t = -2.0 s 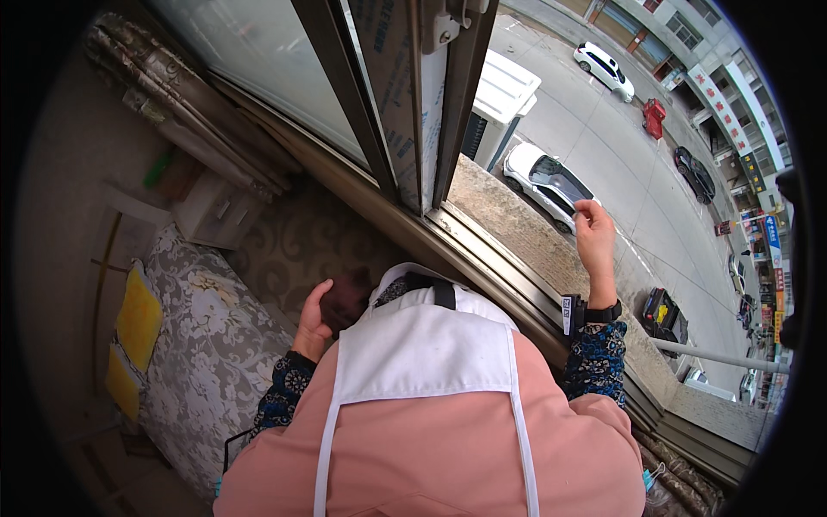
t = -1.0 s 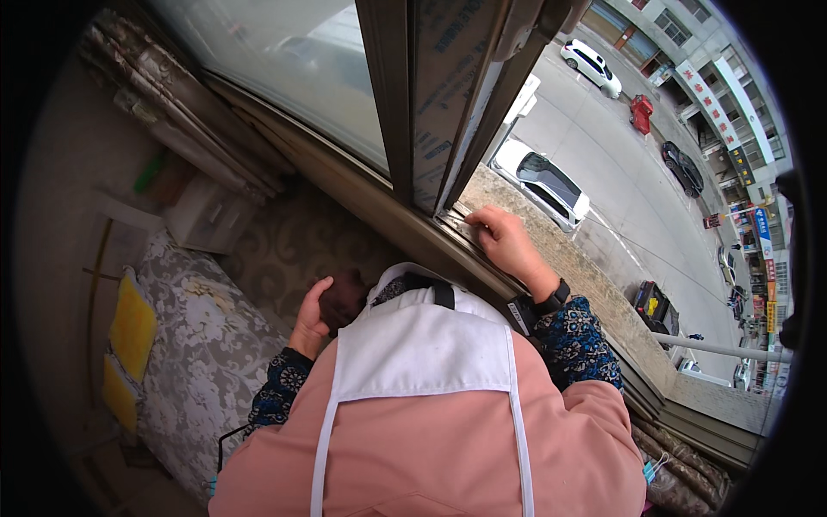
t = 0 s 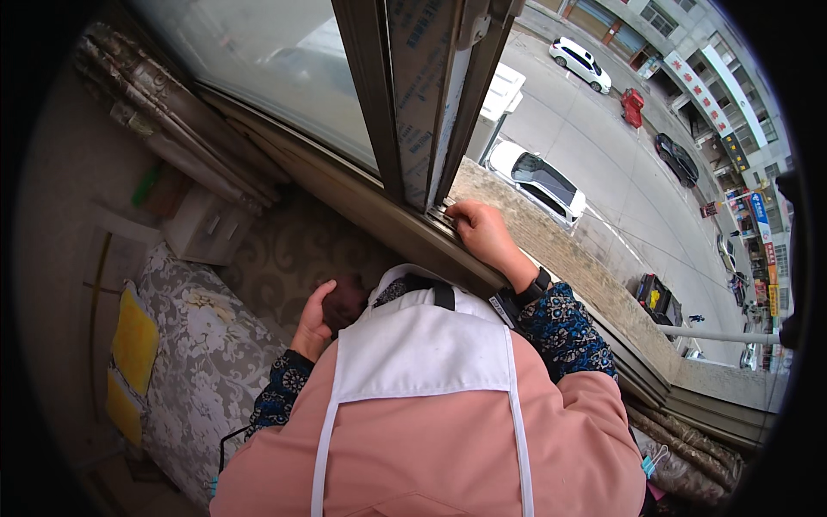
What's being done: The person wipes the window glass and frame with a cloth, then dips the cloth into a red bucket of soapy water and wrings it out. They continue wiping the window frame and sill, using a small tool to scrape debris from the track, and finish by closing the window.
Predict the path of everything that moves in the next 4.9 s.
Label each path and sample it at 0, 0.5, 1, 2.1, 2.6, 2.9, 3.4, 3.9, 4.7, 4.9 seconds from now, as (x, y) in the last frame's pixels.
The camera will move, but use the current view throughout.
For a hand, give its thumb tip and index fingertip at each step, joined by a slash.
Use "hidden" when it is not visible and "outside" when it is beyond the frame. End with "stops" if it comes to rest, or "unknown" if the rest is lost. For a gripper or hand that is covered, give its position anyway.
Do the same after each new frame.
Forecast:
dark brown cloth: (345, 299) (348, 301) (348, 299) (399, 216) (402, 213) (425, 229) (458, 253) (406, 257) (399, 243) (402, 267)
small metal spoon-like tool: (442, 211) (449, 217) (452, 218) (544, 252) (548, 240) (546, 245) (548, 250) (550, 249) (535, 259) (501, 247)
right hand: (460, 220)/(450, 213) (470, 225)/(460, 218) (478, 233)/(466, 225) (561, 272)/(557, 262) (562, 266)/(559, 256) (561, 268)/(556, 257) (567, 267)/(561, 258) (565, 265)/(560, 256) (556, 274)/(548, 266) (531, 260)/(521, 251)

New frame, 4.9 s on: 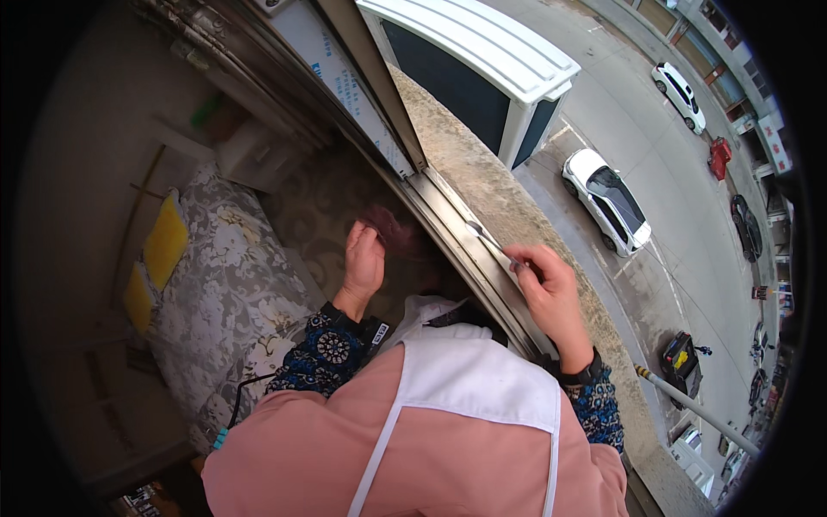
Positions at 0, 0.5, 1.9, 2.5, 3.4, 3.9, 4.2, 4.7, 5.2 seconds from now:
dark brown cloth: (392, 233) (386, 248) (420, 217) (411, 231) (466, 316) (532, 404) (493, 330) (460, 255) (455, 250)
small metal spoon-like tool: (490, 242) (424, 194) (460, 220) (452, 223) (544, 399) outside (634, 382) (494, 258) (472, 254)
left hand: (374, 224)/(382, 210) (361, 224)/(376, 213) (429, 219)/(412, 197) (419, 229)/(418, 224) (424, 310)/(449, 300) (448, 287)/(472, 279) (440, 257)/(460, 260) (442, 209)/(458, 197) (435, 240)/(455, 220)
right hand: (520, 267)/(511, 253) (452, 222)/(436, 204) (500, 253)/(483, 233) (462, 266)/(450, 253) (481, 381)/(476, 368) (609, 502)/(610, 492) (612, 379)/(606, 388) (513, 282)/(512, 268) (486, 280)/(481, 271)

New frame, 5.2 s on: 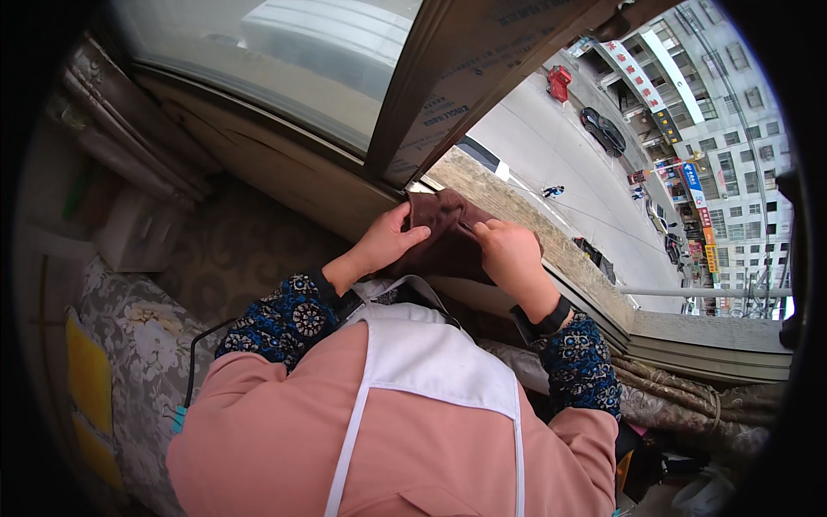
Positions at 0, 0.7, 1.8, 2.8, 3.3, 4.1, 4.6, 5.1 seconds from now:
dark brown cloth: (448, 233) (447, 225) (476, 241) (427, 222) (430, 228) (417, 205) (559, 296) (569, 281)
small metal spoon-like tool: (467, 230) hidden hidden (446, 202) (522, 244) (597, 292) (594, 304) (603, 303)
left hand: (427, 231)/(432, 209) (437, 280)/(446, 259) (456, 299)/(485, 268) (429, 280)/(446, 234) (447, 303)/(472, 268) (428, 208)/(436, 198) (569, 306)/(570, 302) (544, 259)/(532, 221)
right hand: (488, 245)/(482, 239) (473, 239)/(468, 232) (484, 246)/(486, 243) (446, 206)/(443, 201) (439, 201)/(440, 196) (597, 308)/(597, 300) (594, 319)/(596, 310) (600, 316)/(602, 307)

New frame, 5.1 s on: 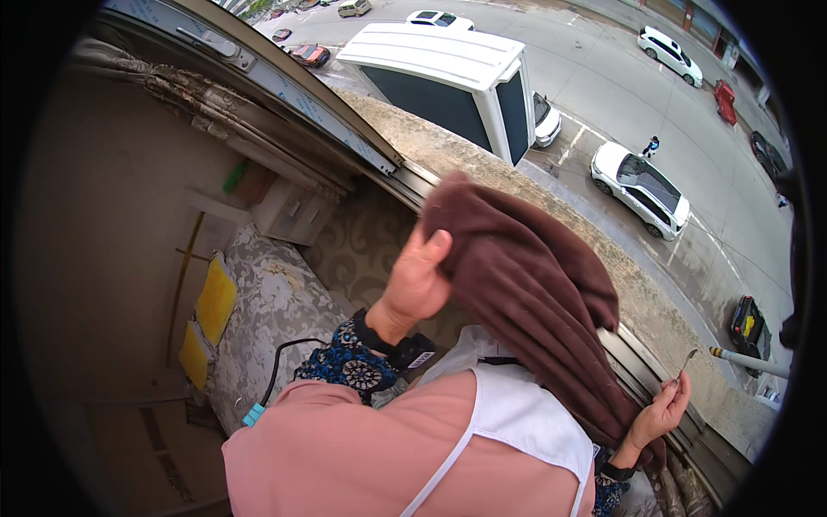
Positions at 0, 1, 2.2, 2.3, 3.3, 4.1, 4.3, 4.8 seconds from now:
dark brown cloth: (536, 284) (416, 206) (632, 334) (614, 342) (559, 309) (696, 467) (650, 478) (541, 289)
small metal spoon-like tool: (685, 364) (678, 368) hidden hidden (616, 379) (605, 364) (601, 359) (584, 338)
left hand: (451, 233)/(470, 193) (404, 202)/(400, 191) (643, 439)/(696, 318) (623, 462)/(689, 319) (507, 248)/(502, 243) (738, 385)/(733, 378) (688, 354)/(697, 345) (542, 298)/(562, 251)
right hand: (673, 384)/(683, 371) (666, 388)/(675, 376) (593, 401)/(603, 383) (581, 396)/(587, 383) (592, 397)/(590, 401) outside/(693, 509) outside (532, 399)/(526, 388)

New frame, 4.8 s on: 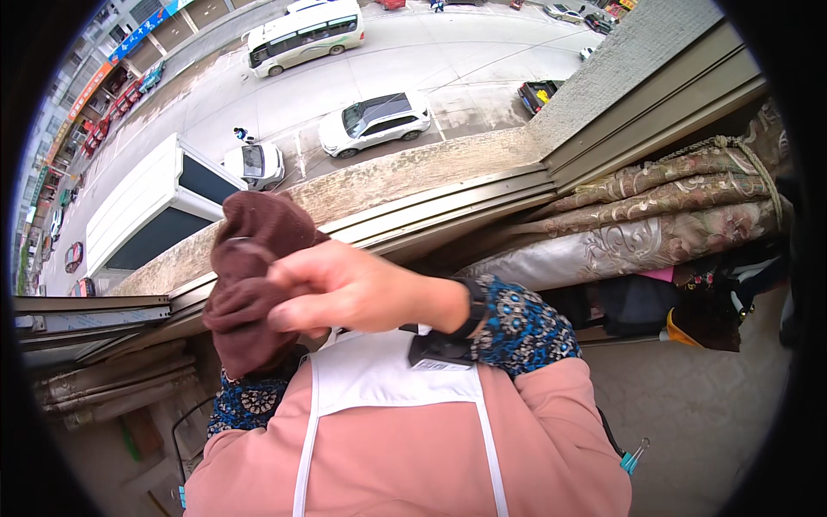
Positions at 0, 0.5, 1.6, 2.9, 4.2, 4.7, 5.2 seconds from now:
dark brown cloth: (258, 265) (422, 229) (449, 239) (443, 241) (483, 232) (482, 199) (491, 196)
small metal spoon-like tool: (262, 253) (519, 237) (537, 240) (515, 254) (541, 241) (579, 195) (558, 204)
left hand: (296, 268)/(278, 230) (441, 249)/(444, 208) (395, 240)/(403, 207) (405, 221)/(403, 199) (444, 224)/(450, 201) (442, 197)/(427, 192) (447, 206)/(433, 197)
right hand: (285, 321)/(286, 321) (500, 266)/(502, 268) (525, 267)/(524, 268) (510, 284)/(507, 284) (526, 256)/(528, 262) (577, 190)/(562, 184) (567, 191)/(560, 185)

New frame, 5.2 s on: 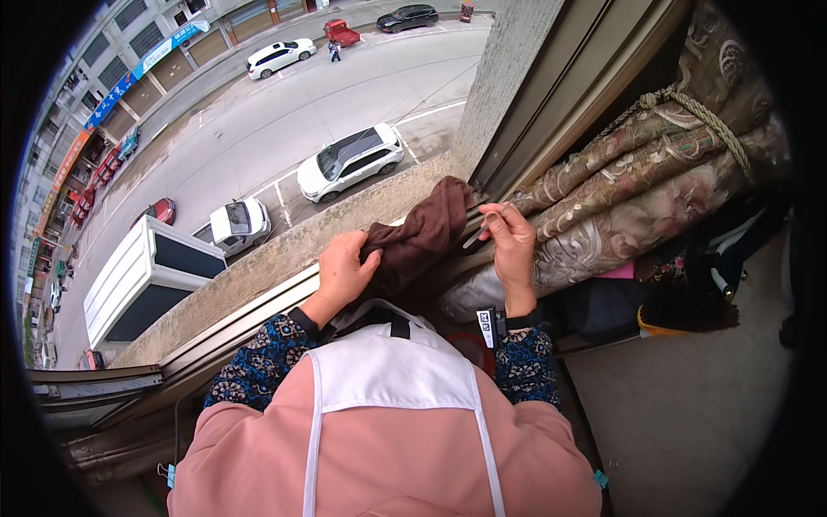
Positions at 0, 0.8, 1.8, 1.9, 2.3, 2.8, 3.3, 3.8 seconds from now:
dark brown cloth: (420, 233) (426, 229) (367, 258) (352, 265) (197, 319) (368, 236) (321, 271) (179, 359)
small metal spoon-like tool: (486, 226) (488, 222) (404, 251) (382, 250) (389, 209) (461, 250) (446, 263) (367, 310)
left hand: (378, 252)/(363, 246) (383, 261)/(371, 250) (354, 279)/(358, 260) (334, 277)/(340, 259) (166, 292)/(170, 277) (410, 241)/(406, 223) (353, 292)/(344, 264) (190, 365)/(179, 355)
right hand: (492, 210)/(485, 206) (482, 210)/(484, 205) (382, 248)/(381, 252) (359, 252)/(358, 258) (411, 194)/(396, 201) (482, 240)/(474, 244) (465, 253)/(458, 257) (379, 296)/(370, 306)

